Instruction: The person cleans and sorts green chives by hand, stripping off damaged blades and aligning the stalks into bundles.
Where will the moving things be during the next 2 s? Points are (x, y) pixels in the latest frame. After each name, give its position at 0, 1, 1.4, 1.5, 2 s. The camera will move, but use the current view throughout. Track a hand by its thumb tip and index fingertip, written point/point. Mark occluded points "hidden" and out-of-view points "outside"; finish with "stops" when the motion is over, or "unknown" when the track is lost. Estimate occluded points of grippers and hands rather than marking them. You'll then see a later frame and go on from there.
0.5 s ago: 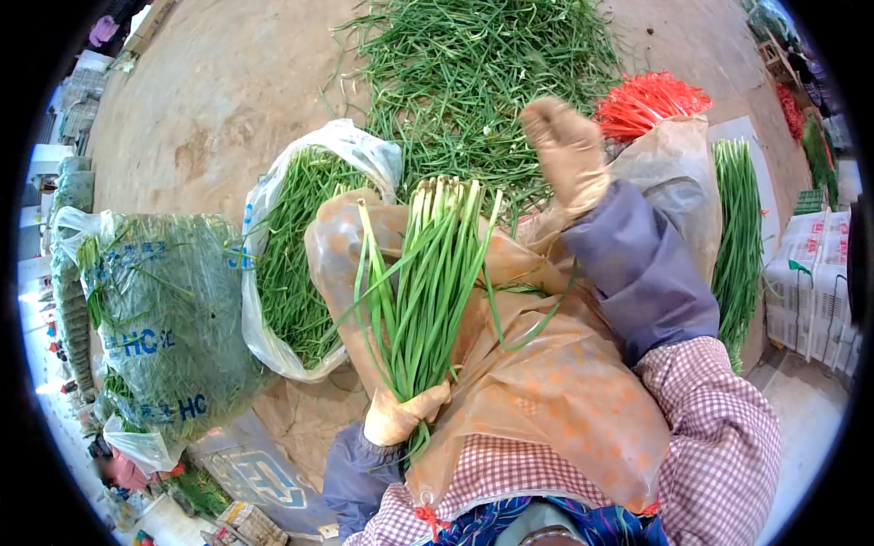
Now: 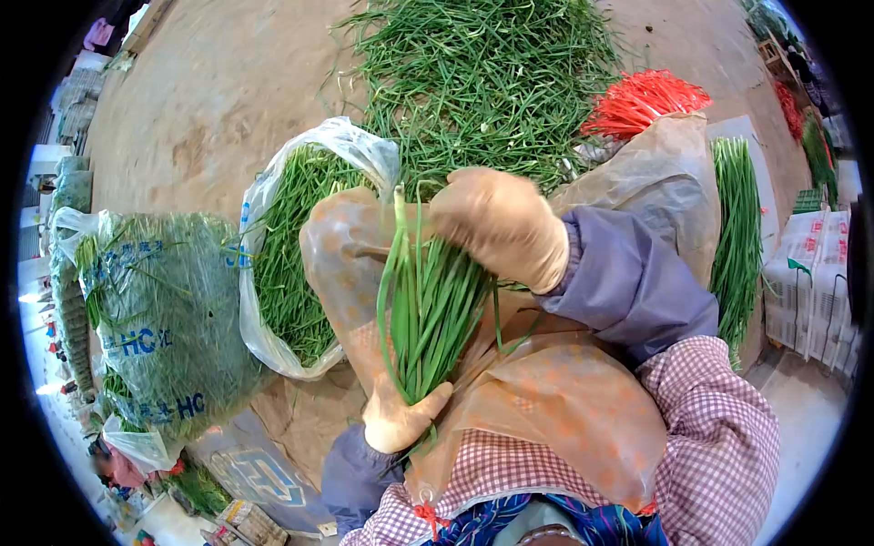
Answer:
loose chive blade: hidden hidden (478, 202) (496, 168) hidden
left hand: (443, 387)/(433, 353) (385, 389)/(377, 319) (383, 382)/(388, 319) stops
right hand: (443, 232)/(438, 206) (433, 238)/(424, 224) (490, 141)/(483, 130) (549, 84)/(544, 75) (443, 275)/(430, 255)

